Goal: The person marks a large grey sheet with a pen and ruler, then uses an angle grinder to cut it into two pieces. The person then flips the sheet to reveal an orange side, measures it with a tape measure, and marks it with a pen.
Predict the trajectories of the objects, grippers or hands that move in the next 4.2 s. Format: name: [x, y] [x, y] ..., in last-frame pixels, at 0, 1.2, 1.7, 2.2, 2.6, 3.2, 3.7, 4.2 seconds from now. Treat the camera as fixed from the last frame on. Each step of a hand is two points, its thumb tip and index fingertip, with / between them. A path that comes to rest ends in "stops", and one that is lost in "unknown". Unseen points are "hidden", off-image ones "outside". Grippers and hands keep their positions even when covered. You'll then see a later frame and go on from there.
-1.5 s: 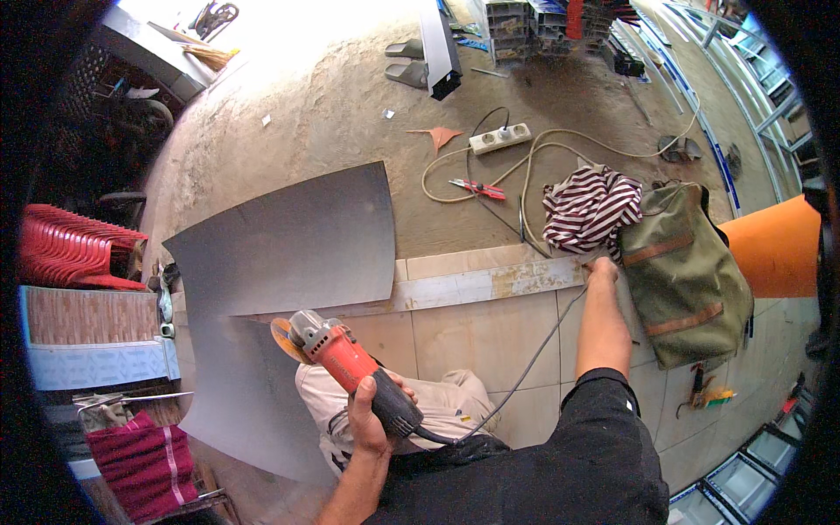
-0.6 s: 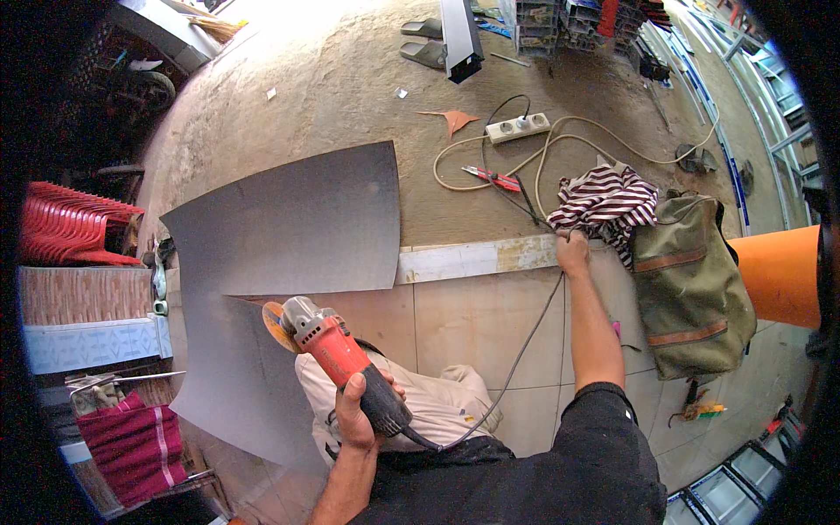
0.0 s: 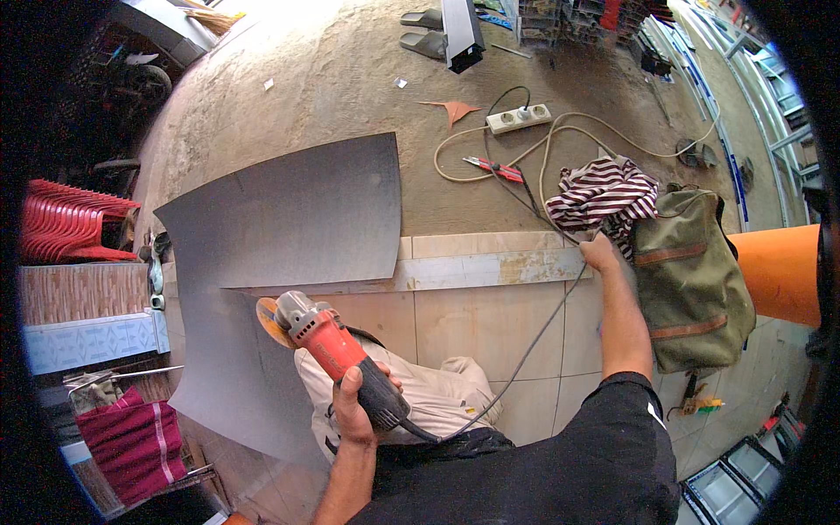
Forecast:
red and black angle grinder: [336, 354] [342, 329] [274, 327] [247, 300] [234, 290] [217, 260] [233, 261] [235, 261]
long worn white metal strip: [479, 270] hidden [167, 291] stops
left hand: [352, 370]/[381, 369] [387, 360]/[356, 348] [278, 352]/[321, 335] [264, 317]/[282, 300] [251, 304]/[263, 299] [264, 353]/[247, 373] [264, 356]/[249, 377] unknown
right hand: [583, 245]/[588, 243] [357, 295]/[354, 317] [264, 318]/[273, 318] [227, 304]/[251, 304] [230, 307]/[243, 290] [219, 270]/[226, 258] [235, 271]/[239, 257] [236, 271]/[241, 257]

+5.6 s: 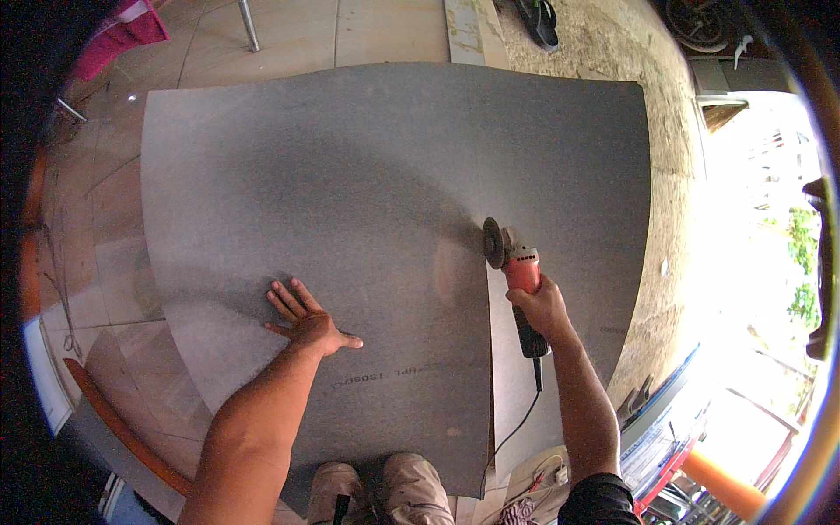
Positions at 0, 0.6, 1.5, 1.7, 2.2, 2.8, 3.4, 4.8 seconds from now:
red and black angle grinder: [522, 276] [523, 260] [523, 237] [523, 235] [522, 222] [520, 198] [518, 171] [513, 109]
right hand: [512, 295]/[525, 288] [513, 277]/[524, 275] [512, 256]/[524, 255] [512, 254]/[524, 251] [512, 238]/[523, 241] [511, 213]/[520, 214] [508, 186]/[519, 195] [500, 116]/[510, 128]

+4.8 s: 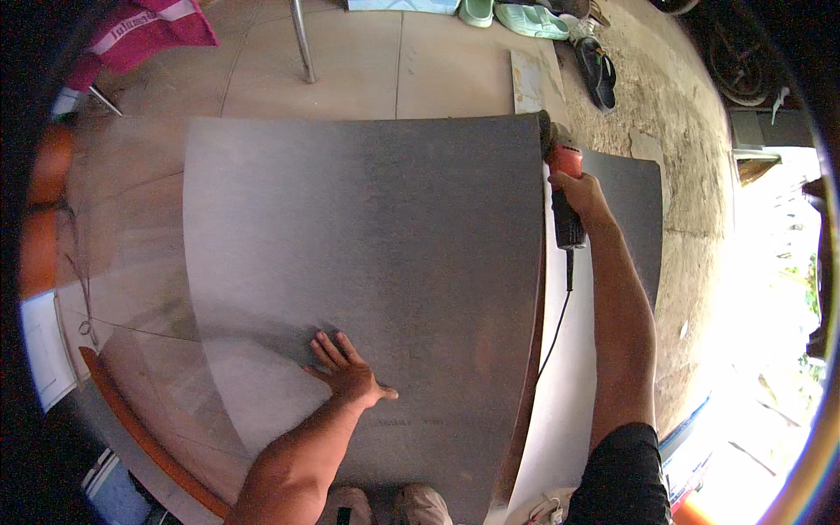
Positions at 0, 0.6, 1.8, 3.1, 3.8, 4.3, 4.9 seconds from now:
red and black angle grinder: [566, 171] [657, 306] outside outside [485, 515] stops
large grey and orange sheet: [370, 291] [370, 291] [370, 291] [335, 330] [263, 402] [241, 397] [231, 390]
left hand: [394, 392]/[333, 335] [393, 380]/[335, 314] [282, 454]/[259, 439] [460, 486]/[449, 471] outside outside outside
right hand: [553, 177]/[560, 188] [657, 315]/[633, 319] outside outside/[479, 523] [489, 520]/[485, 510] stops

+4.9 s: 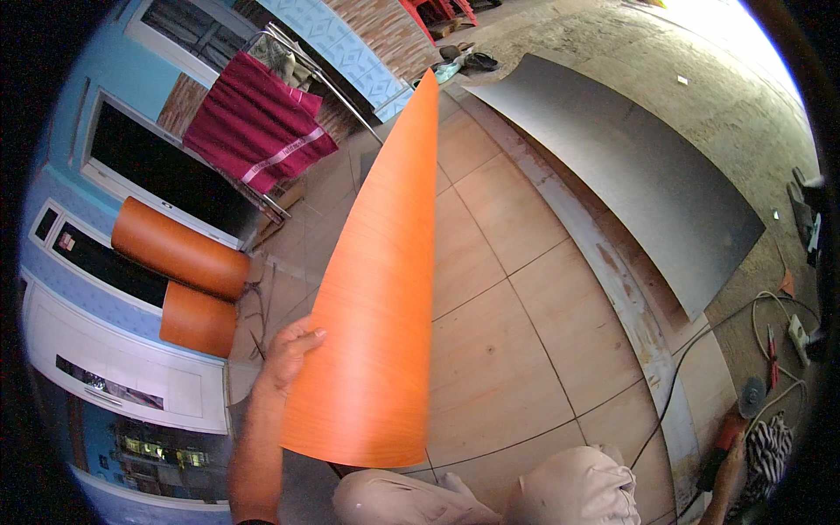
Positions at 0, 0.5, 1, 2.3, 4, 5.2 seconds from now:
large grey and orange sheet: [371, 302] [354, 302] [393, 294] [444, 297] [446, 288] [460, 297]
left hand: [323, 332]/[332, 314] [293, 346]/[304, 330] [353, 363]/[360, 359] [448, 438]/[430, 424] [374, 428]/[350, 422] [383, 408]/[357, 400]
right hand: [730, 431]/[725, 428] [726, 430]/[724, 425] [709, 394]/[716, 388] [509, 366]/[533, 352] [569, 299]/[573, 299] [546, 375]/[546, 323]

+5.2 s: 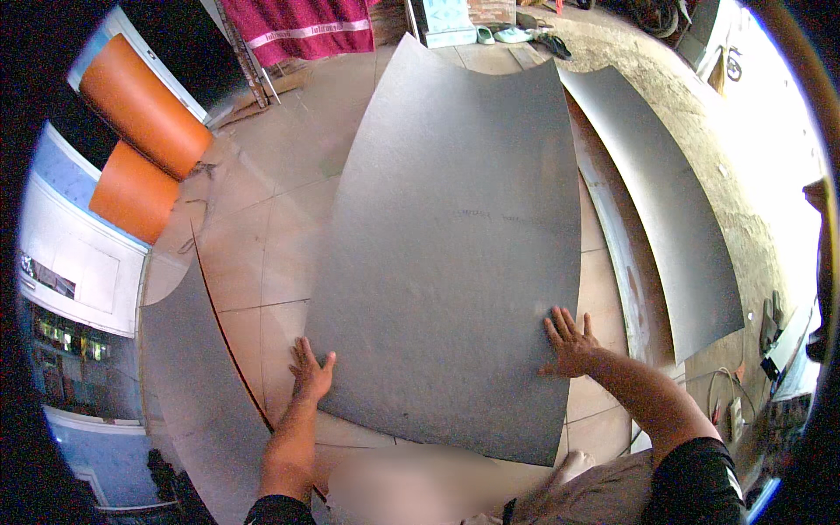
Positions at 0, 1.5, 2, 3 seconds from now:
left hand: [332, 356]/[301, 339] [322, 356]/[290, 341] [312, 378]/[289, 356] [310, 412]/[284, 397]
right hand: [537, 372]/[548, 319] [538, 362]/[545, 315] [543, 335]/[545, 322] [676, 349]/[669, 352]

